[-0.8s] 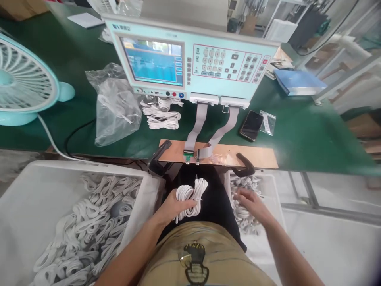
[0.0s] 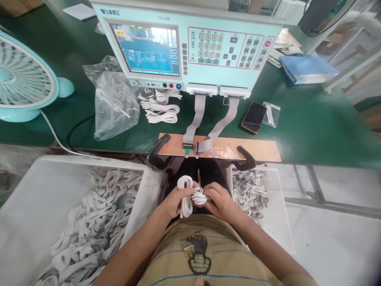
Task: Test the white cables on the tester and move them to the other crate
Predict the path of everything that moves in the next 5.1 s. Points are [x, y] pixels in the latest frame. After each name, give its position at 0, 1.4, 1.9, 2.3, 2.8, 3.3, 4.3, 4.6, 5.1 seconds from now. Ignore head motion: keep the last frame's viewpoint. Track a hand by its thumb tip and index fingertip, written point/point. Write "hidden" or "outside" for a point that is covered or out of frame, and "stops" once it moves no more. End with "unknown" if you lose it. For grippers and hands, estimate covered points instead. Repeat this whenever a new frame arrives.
coiled white cable: [199, 197] [194, 174] [194, 173] [195, 174] [195, 173] [194, 174] [195, 175] [229, 194] hidden
coiled white cable: [185, 195] [178, 168] [176, 165] [175, 164] [174, 163] [175, 165] [177, 161] [187, 181] [209, 192]
left hand: [196, 190]/[199, 189] [189, 168]/[187, 173] [187, 162]/[187, 163] [187, 162]/[187, 162] [188, 160]/[188, 159] [187, 159]/[186, 158] [188, 159]/[188, 158] [193, 170]/[198, 174] [210, 182]/[214, 181]
right hand: [205, 202]/[201, 197] [196, 163]/[195, 165] [196, 162]/[196, 164] [196, 162]/[195, 163] [195, 162]/[193, 160] [195, 161]/[193, 159] [194, 161]/[194, 166] [224, 186]/[228, 191] [208, 202]/[203, 198]

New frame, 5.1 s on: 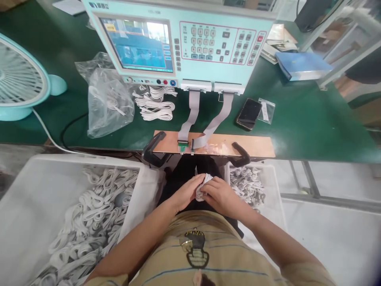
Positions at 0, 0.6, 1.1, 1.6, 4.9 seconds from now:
coiled white cable: [203, 188] [192, 191] [186, 179] [190, 172] [186, 171]
left hand: [204, 178]/[209, 176] [195, 183]/[195, 185] [185, 165]/[186, 169] [184, 164]/[186, 166] [85, 188]/[78, 182]
right hand: [203, 197]/[198, 194] [197, 191]/[196, 189] [191, 172]/[190, 174] [190, 159]/[190, 162] [189, 156]/[187, 157]

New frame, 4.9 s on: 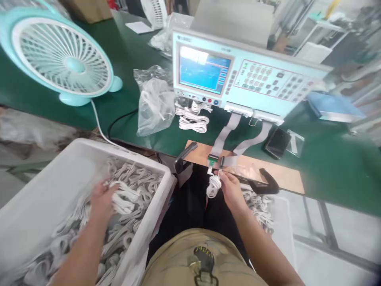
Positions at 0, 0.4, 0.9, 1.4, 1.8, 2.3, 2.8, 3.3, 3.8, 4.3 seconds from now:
coiled white cable: [213, 187] [214, 187] [228, 207] hidden hidden hidden hidden hidden hidden hidden
coiled white cable: [127, 193] [199, 198] [214, 211] [220, 225] [226, 213] [216, 196] [217, 190] [213, 187] stops
coiled white cable: [121, 203] [187, 202] [203, 215] [208, 232] [196, 224] [199, 209] [201, 206] [201, 201] [209, 199] [204, 199]
left hand: [118, 181]/[112, 172] [204, 177]/[206, 176] [215, 190]/[217, 189] [228, 208]/[231, 208] [221, 198]/[221, 200] [220, 188]/[217, 189] [216, 181]/[214, 183] [212, 174]/[210, 181] [214, 173]/[215, 176] [215, 170]/[213, 177]
right hand: [219, 172]/[216, 173] [221, 173]/[216, 174] [231, 191]/[230, 197] [229, 235]/[220, 228] [232, 208]/[227, 208] [224, 187]/[220, 188] [223, 176]/[217, 178] [221, 174]/[217, 176] [221, 173]/[216, 175] [221, 172]/[214, 173]

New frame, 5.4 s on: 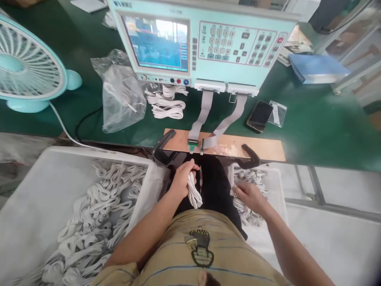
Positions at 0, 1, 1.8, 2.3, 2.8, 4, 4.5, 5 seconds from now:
coiled white cable: [193, 191] [211, 202] [204, 176] [201, 170] [200, 169] hidden hidden [198, 169]
coiled white cable: hidden hidden hidden hidden hidden hidden [85, 261] [139, 215]
coiled white cable: hidden hidden hidden hidden hidden hidden [79, 280] [134, 228]
left hand: [195, 160]/[196, 168] [205, 193]/[211, 188] [200, 169]/[199, 170] [196, 161]/[195, 168] [192, 157]/[194, 164] [117, 266]/[117, 243] [98, 253]/[98, 243] unknown
right hand: [231, 185]/[234, 192] [209, 190]/[205, 195] [205, 164]/[202, 166] [201, 158]/[198, 160] [200, 157]/[199, 157] unknown

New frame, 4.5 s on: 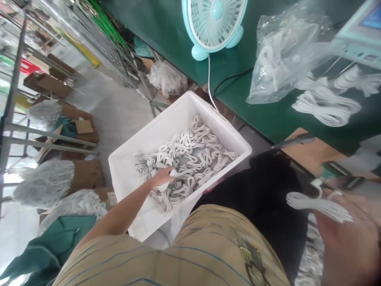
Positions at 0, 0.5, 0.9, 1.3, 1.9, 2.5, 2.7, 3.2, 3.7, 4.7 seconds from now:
coiled white cable: hidden [326, 210] [334, 215] [335, 226] hidden hidden hidden hidden hidden hidden
coiled white cable: [168, 176] [217, 186] [299, 203] [306, 221] [330, 270] [323, 233] [316, 212] [322, 215] [326, 217] [321, 204]
coiled white cable: [163, 184] [210, 192] [283, 205] [294, 216] [329, 247] [316, 220] [306, 209] [294, 211] [293, 209] [306, 209]

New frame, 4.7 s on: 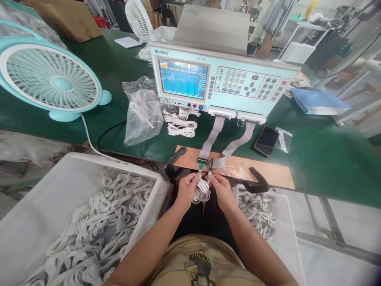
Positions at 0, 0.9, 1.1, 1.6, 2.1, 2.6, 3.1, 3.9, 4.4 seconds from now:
coiled white cable: [203, 187] [202, 185] [204, 187] [204, 187] [239, 217] hidden hidden hidden hidden
coiled white cable: [199, 196] [199, 193] [196, 198] [197, 198] [201, 209] [224, 205] [221, 204] [208, 198] [207, 192]
left hand: [201, 175]/[203, 180] [202, 174]/[202, 181] [201, 172]/[202, 181] [202, 172]/[201, 181] [203, 180]/[204, 188] [220, 201]/[219, 199] [219, 205]/[222, 201] [206, 186]/[203, 186] [204, 181]/[205, 180]
right hand: [210, 176]/[206, 179] [209, 175]/[206, 179] [210, 175]/[204, 176] [209, 176]/[204, 178] [236, 202]/[240, 211] [225, 204]/[223, 195] [218, 210]/[219, 197] [213, 187]/[209, 190] [209, 178]/[208, 183]

